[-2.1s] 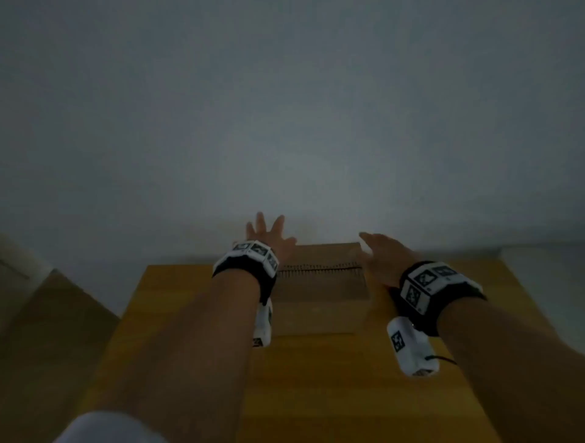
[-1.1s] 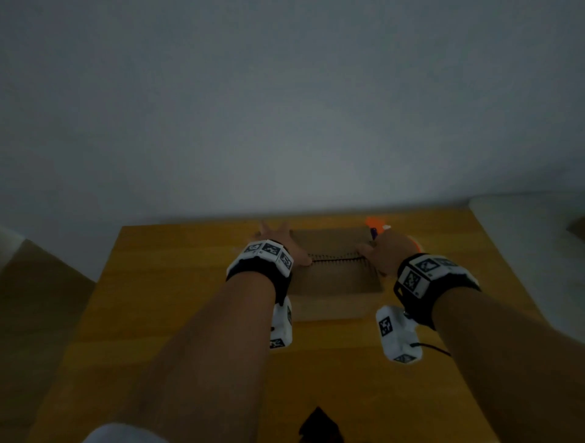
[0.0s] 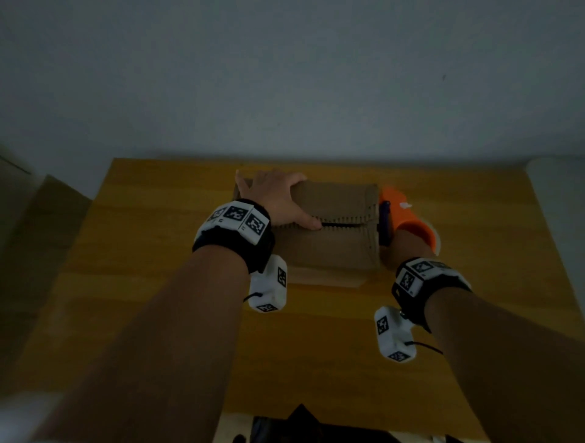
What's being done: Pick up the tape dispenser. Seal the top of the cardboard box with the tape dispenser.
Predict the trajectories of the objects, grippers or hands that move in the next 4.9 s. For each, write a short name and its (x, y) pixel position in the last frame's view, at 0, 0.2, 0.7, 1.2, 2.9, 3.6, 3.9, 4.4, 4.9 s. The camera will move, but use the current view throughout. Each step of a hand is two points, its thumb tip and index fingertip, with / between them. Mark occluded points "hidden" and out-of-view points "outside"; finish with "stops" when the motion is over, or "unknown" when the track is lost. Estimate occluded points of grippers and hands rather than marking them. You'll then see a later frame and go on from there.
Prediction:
orange and blue tape dispenser: (404, 222) (410, 219) (444, 149) (339, 132) (190, 201) (214, 239) (209, 243) (190, 236) (201, 239)
left hand: (324, 224)/(306, 180) (325, 224)/(306, 182) (326, 160)/(311, 138) (292, 104)/(301, 121) (205, 185)/(199, 186) (197, 213)/(191, 217) (206, 214)/(196, 226) (214, 214)/(211, 226) (241, 219)/(224, 221)
right hand: (389, 248)/(393, 254) (393, 240)/(399, 245) (427, 139)/(444, 159) (364, 120)/(378, 143) (279, 201)/(281, 159) (339, 213)/(322, 176) (330, 218)/(315, 184) (317, 224)/(304, 186) (316, 228)/(306, 190)

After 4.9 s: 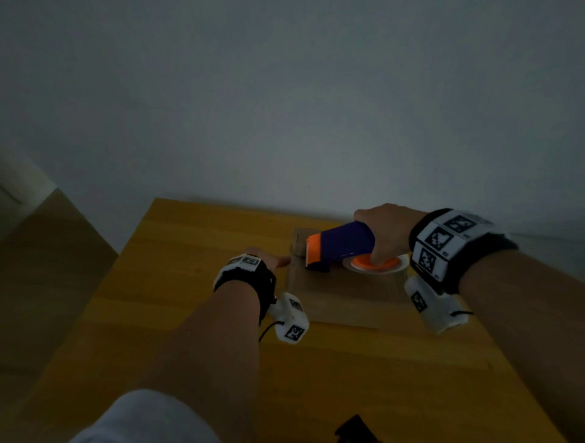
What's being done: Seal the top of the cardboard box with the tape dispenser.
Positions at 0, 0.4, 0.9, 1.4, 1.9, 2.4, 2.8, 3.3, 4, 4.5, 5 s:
brown cardboard box: (344, 285) (344, 285) (343, 279) (340, 275) (342, 277) (340, 275) (316, 258) (316, 257) (317, 257) (316, 257) (314, 251)
orange and blue tape dispenser: (349, 247) (350, 243) (348, 242) (395, 252) (391, 253) (391, 252) (362, 234) (364, 235) (388, 239) (409, 248) (410, 250)
left hand: (289, 256)/(266, 258) (304, 248)/(293, 255) (294, 233)/(290, 238) (291, 234)/(288, 238) (312, 229)/(284, 226) (305, 230)/(288, 230) (283, 208)/(276, 199) (319, 227)/(320, 207) (318, 228)/(320, 208) (321, 228)/(320, 208) (355, 235)/(352, 214)
right hand: (366, 263)/(355, 235) (364, 261)/(351, 228) (358, 250)/(333, 216) (410, 258)/(374, 228) (404, 259)/(370, 228) (404, 255)/(371, 226) (365, 238)/(347, 224) (374, 239)/(347, 211) (403, 245)/(370, 214) (424, 255)/(389, 225) (428, 257)/(391, 224)

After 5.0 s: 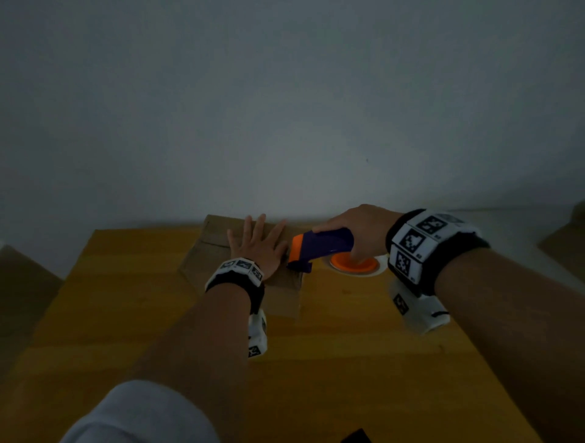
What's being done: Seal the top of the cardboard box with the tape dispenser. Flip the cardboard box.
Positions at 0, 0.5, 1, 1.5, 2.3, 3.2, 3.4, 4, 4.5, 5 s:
brown cardboard box: (245, 263) (251, 262) (254, 265) (252, 264) (257, 265) (256, 263) (260, 265) (252, 263) (264, 305) (254, 321)
orange and blue tape dispenser: (331, 249) (354, 253) (363, 262) (344, 260) (343, 261) (353, 284) (355, 257) (361, 254) (360, 244) (346, 242)
left hand: (286, 240)/(283, 219) (283, 242)/(281, 222) (284, 243)/(281, 222) (285, 242)/(281, 222) (300, 242)/(286, 222) (299, 251)/(290, 227) (298, 253)/(286, 226) (302, 253)/(307, 251) (288, 247)/(295, 240) (279, 272)/(276, 250)
right hand: (347, 255)/(311, 226) (374, 262)/(335, 228) (381, 270)/(342, 241) (359, 269)/(323, 244) (358, 267)/(325, 243) (348, 288)/(345, 283) (344, 255)/(343, 242) (354, 254)/(350, 239) (357, 246)/(361, 238) (339, 248)/(342, 240)

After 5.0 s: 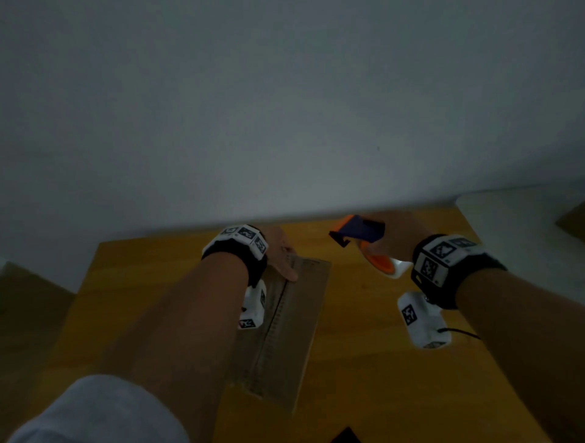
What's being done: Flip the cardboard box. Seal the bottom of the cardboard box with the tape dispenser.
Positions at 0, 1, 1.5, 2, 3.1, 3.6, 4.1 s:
brown cardboard box: (279, 329) (302, 330) stops
orange and blue tape dispenser: (367, 238) (344, 209) (337, 203) (336, 207) (353, 214) (359, 225) (361, 233)
left hand: (298, 274)/(292, 250) (294, 209)/(297, 209) (294, 196)/(296, 198) (290, 205)/(290, 207) (254, 222)/(250, 235) unknown
right hand: (359, 245)/(362, 236) (374, 225)/(361, 197) (368, 222)/(352, 191) (361, 225)/(352, 197) (378, 231)/(378, 208) (364, 241)/(370, 211) (364, 244)/(374, 216)

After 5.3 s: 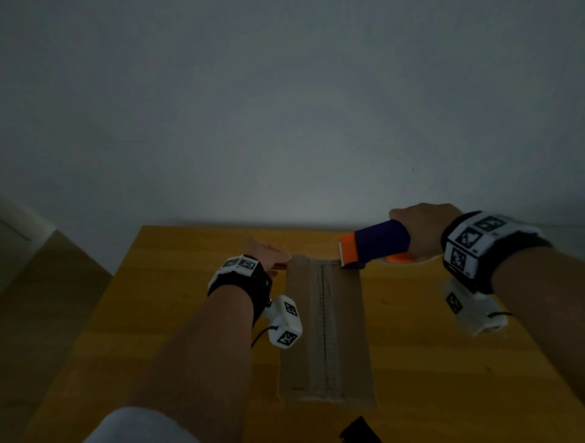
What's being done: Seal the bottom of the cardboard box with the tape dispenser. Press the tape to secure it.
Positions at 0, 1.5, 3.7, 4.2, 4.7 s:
orange and blue tape dispenser: (382, 243) (400, 249) hidden (392, 289) (382, 279)
left hand: (290, 257)/(287, 260) (302, 256)/(305, 254) stops
right hand: (397, 254)/(402, 233) (385, 260)/(403, 235) unknown

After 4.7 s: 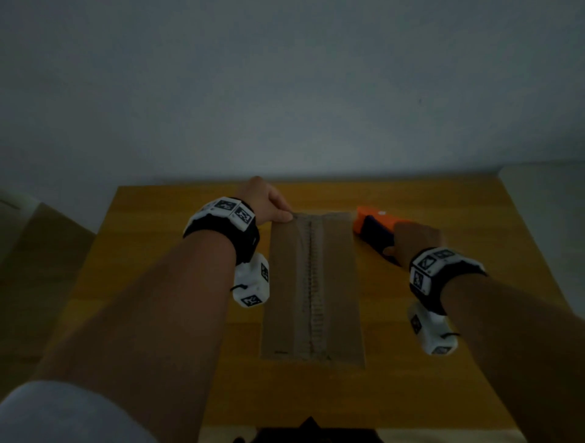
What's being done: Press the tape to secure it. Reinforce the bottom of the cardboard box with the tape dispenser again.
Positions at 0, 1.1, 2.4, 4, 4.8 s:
brown cardboard box: (313, 286) (317, 287) (322, 291) (282, 273) (296, 272)
orange and blue tape dispenser: (379, 232) (361, 247) (361, 247) (361, 247) (370, 227)
left hand: (292, 215)/(291, 211) (298, 214)/(274, 212) (314, 215)/(322, 204) (297, 240)/(284, 181) (315, 214)/(305, 198)
right hand: (383, 250)/(395, 236) (346, 205)/(358, 214) (351, 200)/(353, 221) (342, 221)/(349, 226) (374, 255)/(393, 246)

